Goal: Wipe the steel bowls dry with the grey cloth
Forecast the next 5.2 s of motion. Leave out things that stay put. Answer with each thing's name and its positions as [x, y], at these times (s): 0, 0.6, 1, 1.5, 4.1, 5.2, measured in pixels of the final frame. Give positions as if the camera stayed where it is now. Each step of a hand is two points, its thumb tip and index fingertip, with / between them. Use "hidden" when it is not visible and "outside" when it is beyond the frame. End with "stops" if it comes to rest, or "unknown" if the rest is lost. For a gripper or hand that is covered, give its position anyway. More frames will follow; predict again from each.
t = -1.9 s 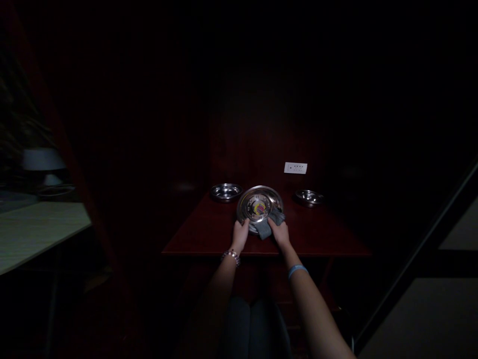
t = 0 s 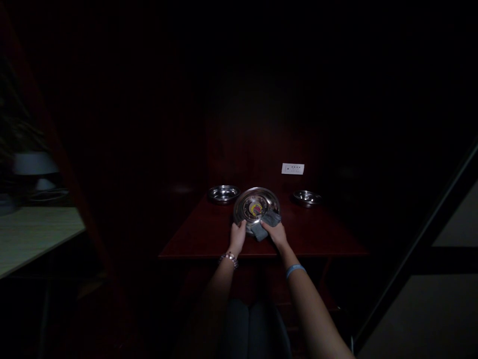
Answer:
left hand: [247, 220]/[247, 217] [249, 220]/[249, 217] [256, 223]/[252, 215] [256, 224]/[249, 215] [254, 221]/[254, 215] [246, 215]/[246, 210]

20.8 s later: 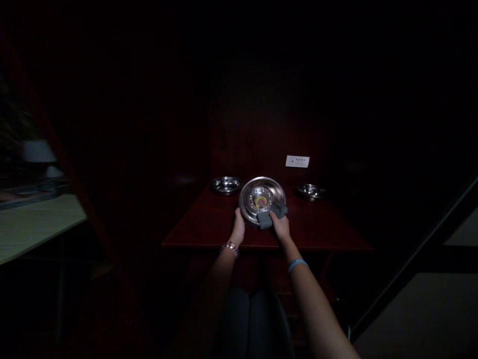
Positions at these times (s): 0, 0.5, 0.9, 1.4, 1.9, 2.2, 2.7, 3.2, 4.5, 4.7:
left hand: [238, 207]/[249, 206] [241, 205]/[249, 201] [254, 213]/[251, 207] [254, 213]/[251, 207] [253, 213]/[249, 204] [253, 213]/[250, 206] [253, 213]/[252, 208] [253, 214]/[252, 208] [243, 205]/[246, 202] [253, 209]/[248, 201]

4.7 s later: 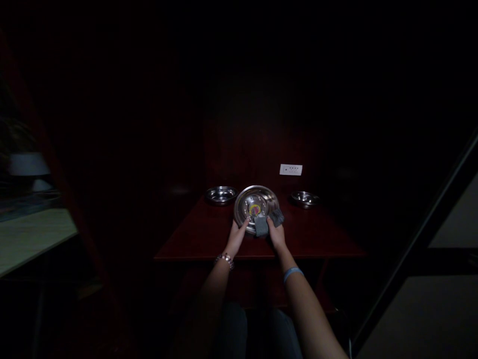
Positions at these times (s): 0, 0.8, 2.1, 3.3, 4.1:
left hand: [248, 218]/[243, 211] [241, 217]/[241, 212] [247, 220]/[249, 220] [239, 216]/[241, 214] [251, 222]/[245, 212]

